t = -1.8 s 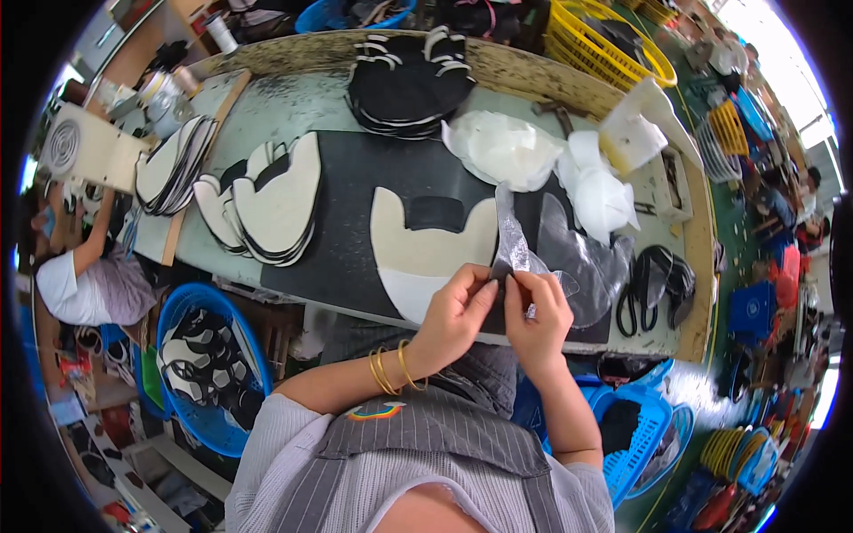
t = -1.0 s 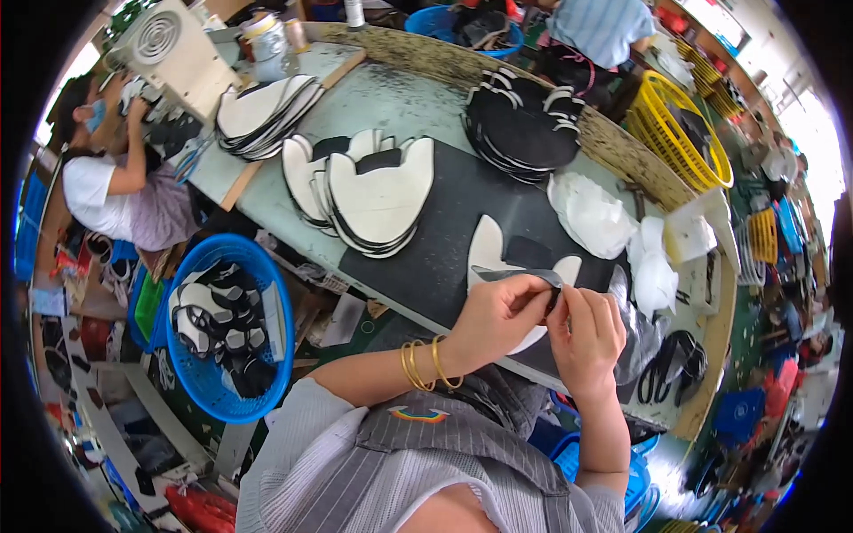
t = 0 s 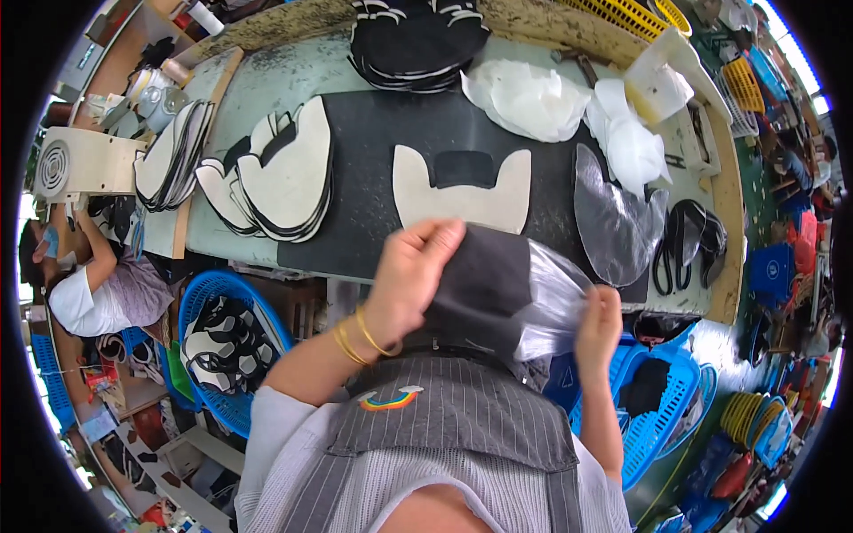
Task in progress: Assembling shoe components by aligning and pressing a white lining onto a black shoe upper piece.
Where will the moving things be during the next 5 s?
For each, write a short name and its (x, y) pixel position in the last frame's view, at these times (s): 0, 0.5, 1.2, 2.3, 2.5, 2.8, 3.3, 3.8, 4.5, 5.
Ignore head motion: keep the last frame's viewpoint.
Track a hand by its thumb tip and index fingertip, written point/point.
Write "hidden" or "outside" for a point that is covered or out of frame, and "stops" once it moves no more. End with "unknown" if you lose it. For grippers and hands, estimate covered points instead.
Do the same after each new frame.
black fabric lining piece: (480, 282) (511, 295) (472, 229) (474, 227) (471, 222) (466, 227) (465, 220) (457, 222) stops
left hand: (458, 224)/(472, 235) (483, 387)/(477, 354) (424, 206)/(416, 204) (482, 291)/(484, 259) (481, 296)/(482, 267) (417, 208)/(391, 187) (410, 177)/(404, 159) (422, 202)/(424, 167) (323, 218)/(308, 202) (310, 201)/(306, 198)
right hand: (592, 295)/(587, 296) (563, 271)/(516, 253) (517, 219)/(516, 213) (532, 197)/(536, 192) (530, 195)/(537, 188) (487, 244)/(491, 212) (462, 298)/(469, 232) (439, 238)/(426, 184) (415, 213)/(411, 204) (342, 176)/(342, 173)

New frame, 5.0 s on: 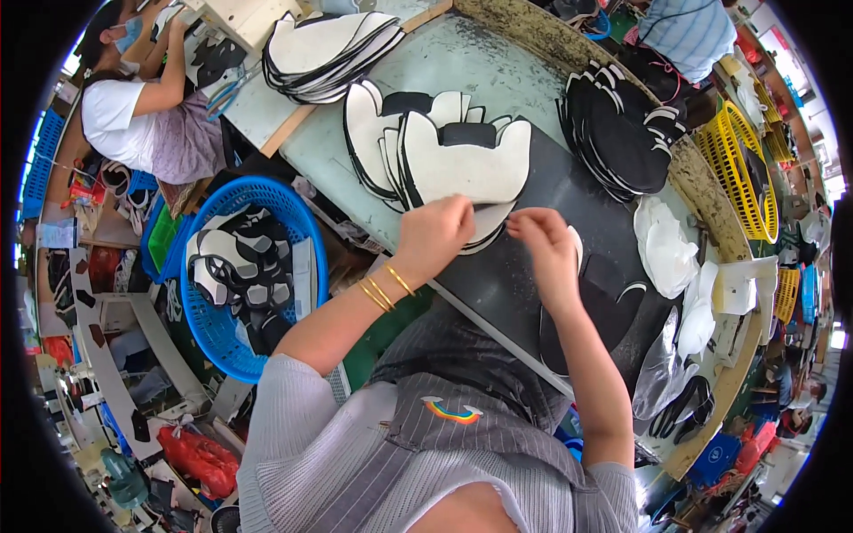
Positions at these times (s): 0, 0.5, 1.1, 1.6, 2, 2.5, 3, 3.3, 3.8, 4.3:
cream shoe upper with black tab: (464, 171) (625, 272) (613, 316) stops
translucent white toe reinforcement: hidden hidden (684, 263) (689, 222) (645, 351) (614, 365) (617, 357) (614, 362) (590, 365) (567, 342)
white backing paper: hidden hidden (691, 271) (706, 325) hidden hidden hidden hidden hidden hidden
left hand: (466, 212)/(462, 205) (607, 342)/(635, 329) (658, 264)/(665, 255) (689, 217)/(677, 189) (639, 327)/(639, 338) (591, 329)/(601, 329) (580, 372)/(608, 361) (612, 358)/(623, 323) (594, 330)/(596, 325) (546, 314)/(544, 300)
right hand: (522, 218)/(514, 211) (614, 264)/(615, 257) (683, 282)/(700, 262) (722, 321)/(723, 319) (660, 371)/(672, 371) (623, 372)/(631, 339) (619, 352)/(609, 336) (608, 357)/(604, 343) (589, 372)/(586, 367) (578, 349)/(583, 340)

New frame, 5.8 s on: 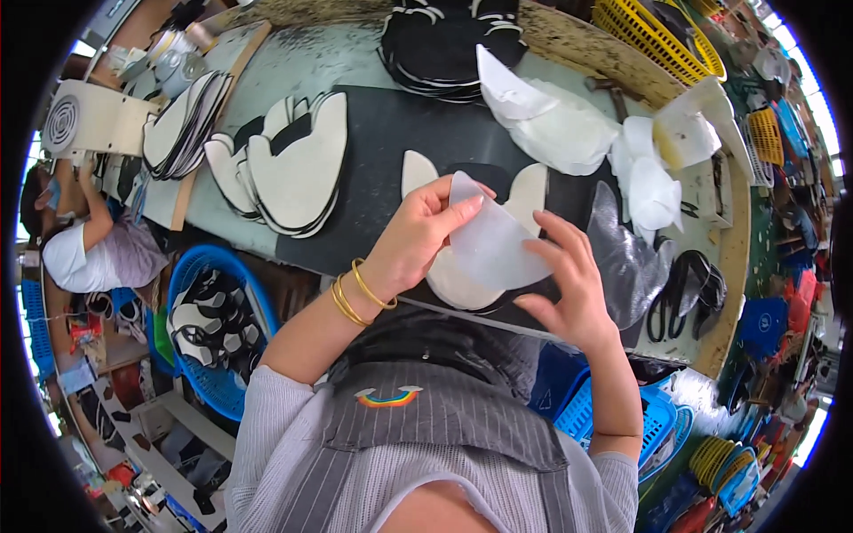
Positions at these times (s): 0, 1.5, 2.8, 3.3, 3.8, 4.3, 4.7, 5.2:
translucent white toe reinforcement: (490, 244) (428, 287) (428, 287) (428, 287) (428, 287) (428, 287) (428, 287) hidden
black fabric lining piece: (626, 266) (550, 245) (432, 244) (470, 315) (508, 336) (476, 274) (468, 253) (487, 252)
clear plastic backing film: (626, 266) (554, 227) (478, 239) (557, 357) hidden hidden hidden hidden
left hand: (476, 200)/(491, 199) (545, 297)/(548, 265) (500, 290)/(475, 297) (460, 236)/(464, 262) (464, 405)/(449, 369) (435, 242)/(443, 230) (426, 218)/(415, 206) (474, 276)/(471, 219)
right hand: (522, 281)/(532, 243) (547, 266)/(553, 264) (507, 274)/(505, 265) (587, 376)/(587, 374) (580, 325)/(530, 292) (539, 269)/(536, 246) (514, 243)/(519, 228) (514, 243)/(522, 235)

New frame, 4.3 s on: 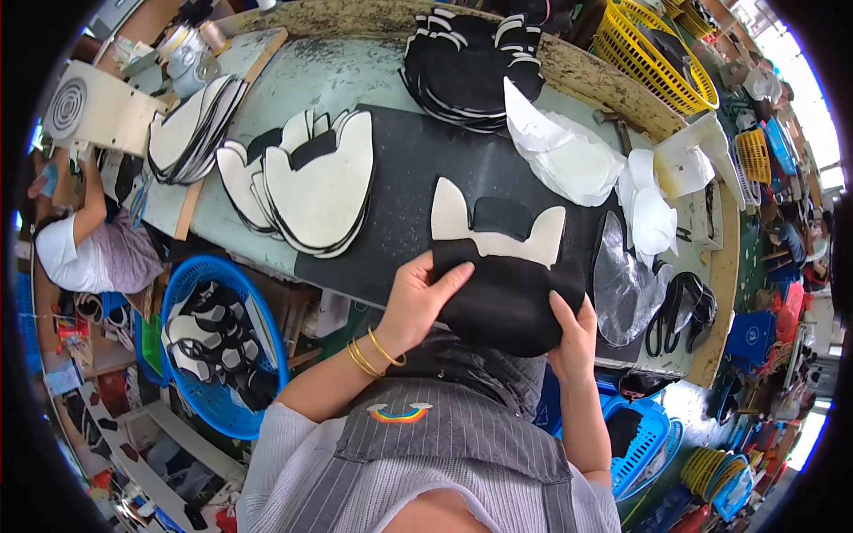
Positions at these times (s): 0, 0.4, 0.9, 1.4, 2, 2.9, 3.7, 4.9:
black fabric lining piece: (504, 300) (493, 276) (509, 276) (498, 266) (497, 268) (500, 274) (500, 274) (489, 280)
left hand: (469, 269)/(474, 258) (452, 244)/(441, 232) (499, 302)/(500, 248) (491, 338)/(505, 308) (483, 338)/(508, 310) (449, 323)/(473, 314) (465, 252)/(476, 225) (456, 249)/(429, 221)
right hand: (559, 296)/(556, 274) (533, 271)/(537, 257) (532, 270)/(538, 263) (555, 255)/(559, 252) (554, 247)/(560, 245) (512, 335)/(498, 320) (474, 378)/(458, 358) (482, 281)/(514, 228)

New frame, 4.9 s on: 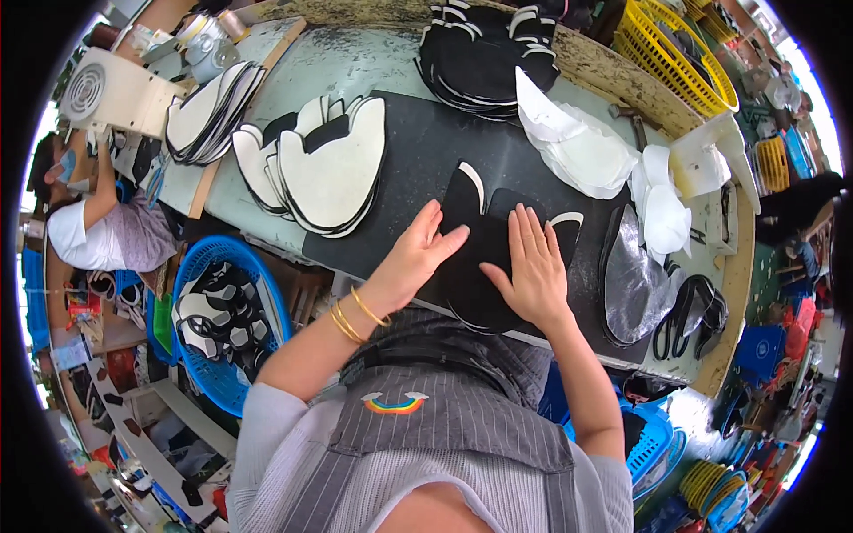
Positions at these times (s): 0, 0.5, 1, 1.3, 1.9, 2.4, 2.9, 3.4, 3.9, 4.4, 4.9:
cream shoe upper with black tab: (473, 180) (488, 154) (416, 30) hidden hidden hidden hidden hidden hidden hidden hidden
black fabric lining piece: (493, 264) (492, 242) (480, 60) stops
cream shoe upper with black tab: (333, 177) (333, 177) (333, 177) (326, 167) (244, 35) (485, 260) (488, 275) stops
translucent white toe reinforcement: (541, 115) (541, 115) (541, 115) (541, 115) (541, 115) (540, 93) (583, 180) (565, 220) (584, 231) (587, 158) (613, 182)
white backing paper: hidden hidden hidden hidden hidden hidden hidden hidden (587, 234) (654, 216) (662, 218)
left hand: (461, 230)/(437, 204) (477, 215)/(489, 209) (459, 182)/(446, 162) (365, 221)/(355, 197) (260, 141)/(272, 112) (472, 223)/(474, 203) (562, 202)/(569, 211) (561, 249)/(565, 253) (567, 229)/(567, 234) (565, 154)/(564, 164) (593, 172)/(588, 178)
right hand: (486, 265)/(519, 213) (464, 342)/(485, 268) (516, 101)/(500, 70) (419, 159)/(415, 163) (401, 165)/(406, 161) (547, 111)/(558, 102) (563, 228)/(593, 199) (591, 249)/(605, 233) (628, 232)/(613, 228) (683, 222)/(676, 215) (641, 174)/(630, 169)

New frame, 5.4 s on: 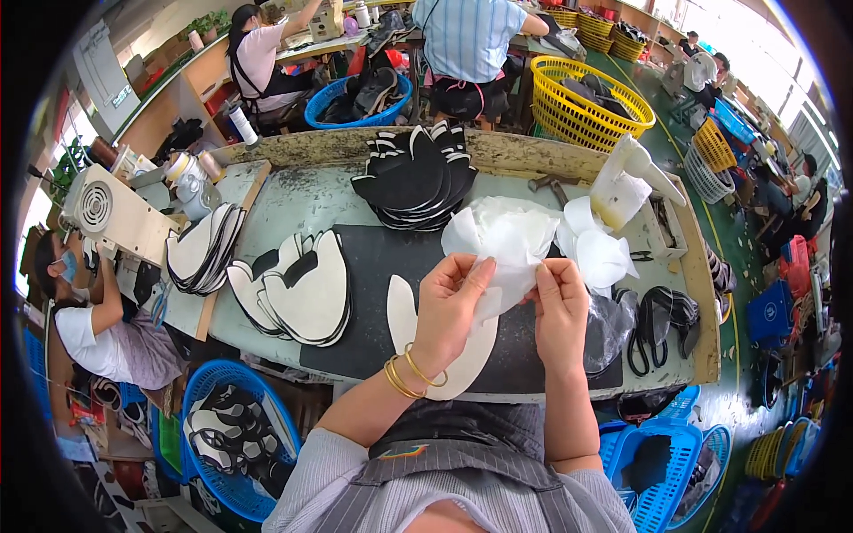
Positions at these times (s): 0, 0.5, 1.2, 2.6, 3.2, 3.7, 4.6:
translucent white toe reinforcement: (504, 277) (505, 288) (491, 323) (415, 338) (417, 346) (408, 364) (419, 364)
left hand: (487, 263)/(489, 268) (484, 272)/(486, 271) (496, 344)/(496, 334) (423, 321)/(444, 318) (432, 342)/(452, 337) (416, 370)/(413, 363) (439, 408)/(445, 389)
right hand: (542, 268)/(534, 267) (522, 268)/(512, 269) (530, 304)/(523, 305) (477, 342)/(472, 316) (488, 347)/(478, 337) (465, 374)/(470, 374) (475, 365)/(482, 368)

